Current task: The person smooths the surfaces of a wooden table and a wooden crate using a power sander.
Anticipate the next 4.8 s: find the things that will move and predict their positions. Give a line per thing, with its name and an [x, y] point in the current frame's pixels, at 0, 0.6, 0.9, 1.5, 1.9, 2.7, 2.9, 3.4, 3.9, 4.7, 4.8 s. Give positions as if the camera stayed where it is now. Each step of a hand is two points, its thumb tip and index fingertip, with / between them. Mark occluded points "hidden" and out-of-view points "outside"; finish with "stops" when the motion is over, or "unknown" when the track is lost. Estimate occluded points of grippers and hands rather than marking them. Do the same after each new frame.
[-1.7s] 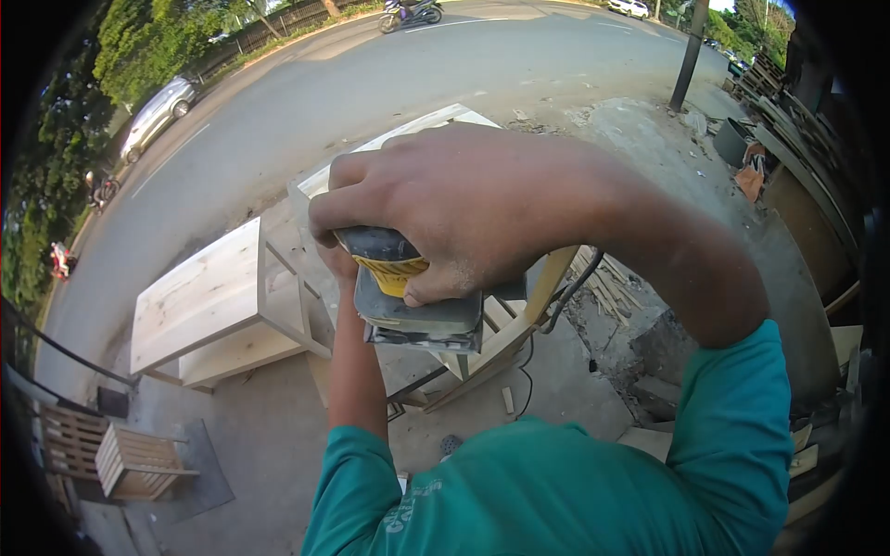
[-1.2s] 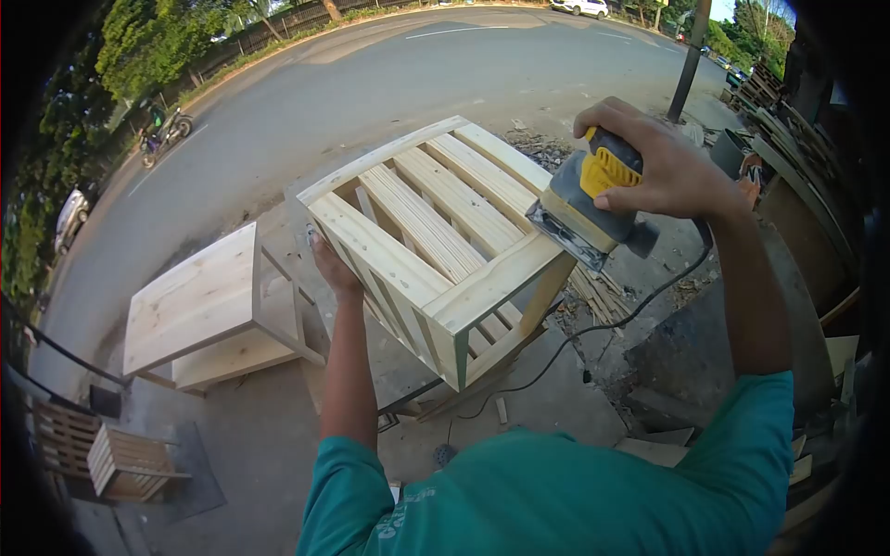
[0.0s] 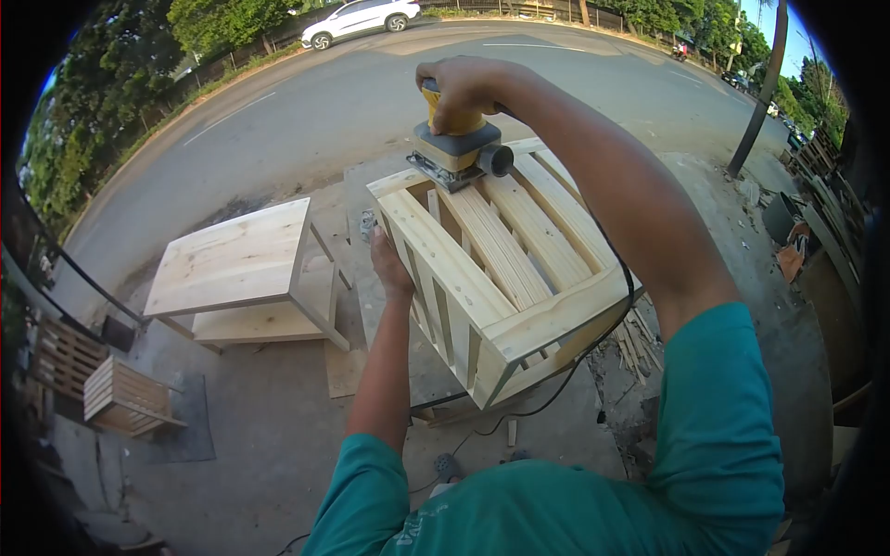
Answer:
yellow and grey power sander: [453, 139] [497, 147] [570, 244] [539, 162] [509, 167] [414, 161] [509, 136] [730, 340] [639, 466] [589, 301] [575, 301]
slatted wooden crate: [498, 264] [505, 279] [505, 279] [505, 279] [505, 279] [505, 279] [505, 279] [505, 279] [552, 288] [538, 325] [500, 332]
left hand: [374, 232]/[396, 224] [340, 214]/[357, 204] [444, 170]/[424, 142] [552, 370]/[530, 274] [474, 347]/[468, 266] [311, 290]/[327, 274] [291, 302]/[309, 283] [490, 199]/[473, 168] [654, 279]/[631, 213] [599, 327]/[563, 276] [541, 325]/[487, 250]
right hand: [438, 133]/[426, 90] [480, 142]/[465, 95] [578, 234]/[542, 162] [534, 153]/[515, 100] [501, 156]/[479, 102] [401, 153]/[389, 97] [493, 124]/[490, 75] [733, 344]/[741, 274] [645, 462]/[659, 434] [588, 294]/[583, 264] [575, 297]/[569, 266]

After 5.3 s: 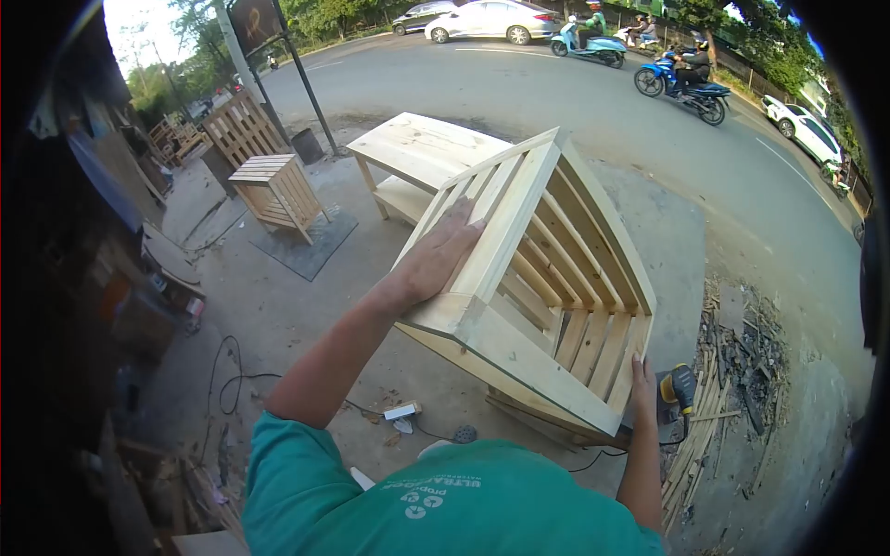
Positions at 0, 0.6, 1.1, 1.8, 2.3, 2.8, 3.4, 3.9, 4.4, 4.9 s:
slatted wooden crate: [535, 285] [486, 300] [562, 303] [576, 313] stops
left hand: [475, 221]/[465, 201] [386, 245]/[407, 244] [474, 249]/[491, 254] [474, 277]/[482, 285] [464, 301]/[468, 303] [457, 301]/[461, 305] [453, 286]/[471, 279] [439, 313]/[458, 302] [428, 328]/[453, 327] [430, 429]/[423, 426]
right hand: [634, 361]/[644, 356] [611, 347]/[614, 341] [667, 347]/[668, 340] [670, 355]/[682, 349] [673, 351]/[684, 368] [671, 349]/[686, 371] [671, 347]/[683, 335] [671, 346]/[683, 342] stops

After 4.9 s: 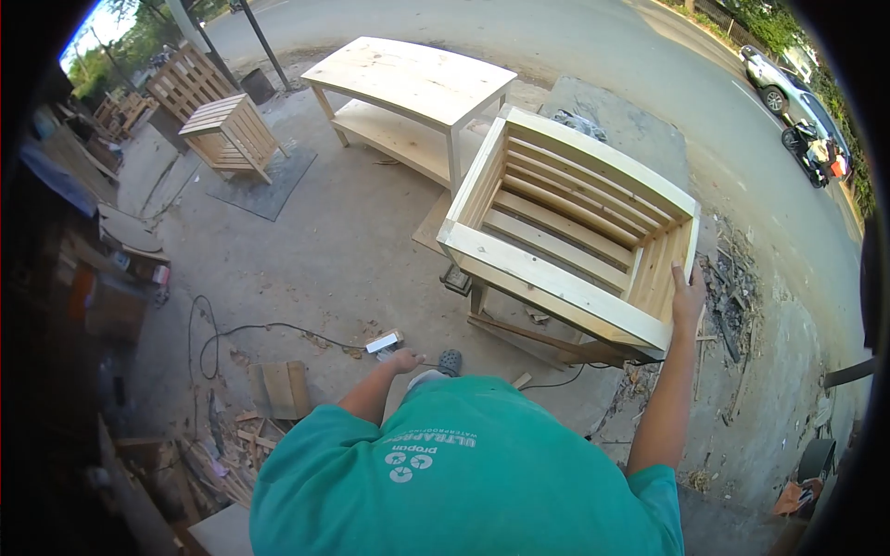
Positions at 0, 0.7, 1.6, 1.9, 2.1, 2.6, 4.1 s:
slatted wooden crate: [573, 229] [580, 225] [620, 241] [632, 262] [632, 274] [609, 342] [602, 278]
left hand: [427, 358]/[417, 356] [397, 375]/[389, 374] [314, 379]/[315, 384] [310, 372]/[310, 379] [304, 349]/[305, 357] [331, 204]/[330, 210] [297, 196]/[297, 201]
right hand: [676, 264]/[680, 263] [677, 260]/[682, 257] [689, 258]/[706, 273] [704, 268]/[711, 283] [703, 273]/[710, 292] [704, 286]/[710, 314] [477, 132]/[488, 155]

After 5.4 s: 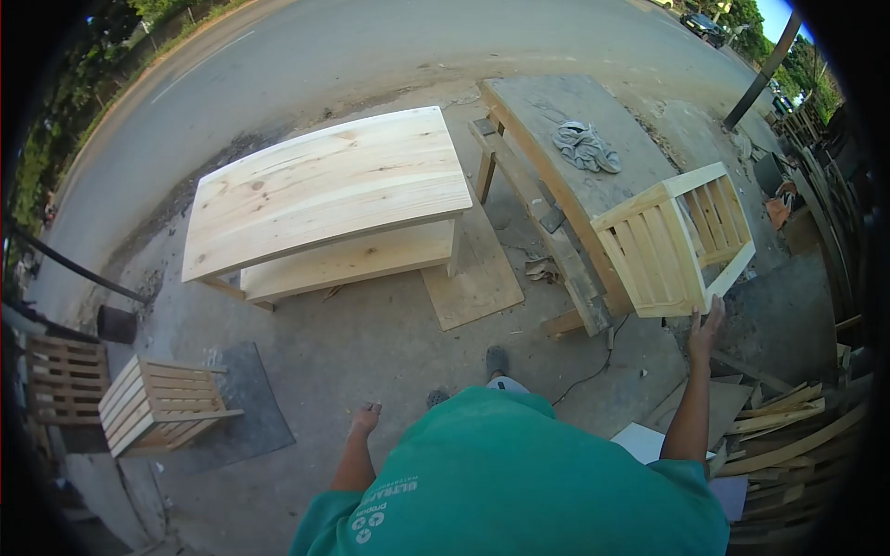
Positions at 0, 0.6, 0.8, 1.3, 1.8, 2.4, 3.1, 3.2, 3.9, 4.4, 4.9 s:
left hand: [378, 404]/[374, 407] [381, 406]/[375, 408] [384, 405]/[378, 408] [387, 415]/[381, 419] [380, 406]/[377, 410] [324, 325]/[333, 332] [283, 336]/[287, 349] [271, 328]/[275, 341] [218, 311]/[221, 323] [210, 308]/[214, 319] [233, 284]/[245, 292]
right hand: [698, 308]/[716, 293] [701, 295]/[719, 294] [684, 286]/[706, 284] [633, 279]/[655, 271] [656, 301]/[671, 296] [457, 272]/[460, 276] [304, 193]/[303, 178] unknown

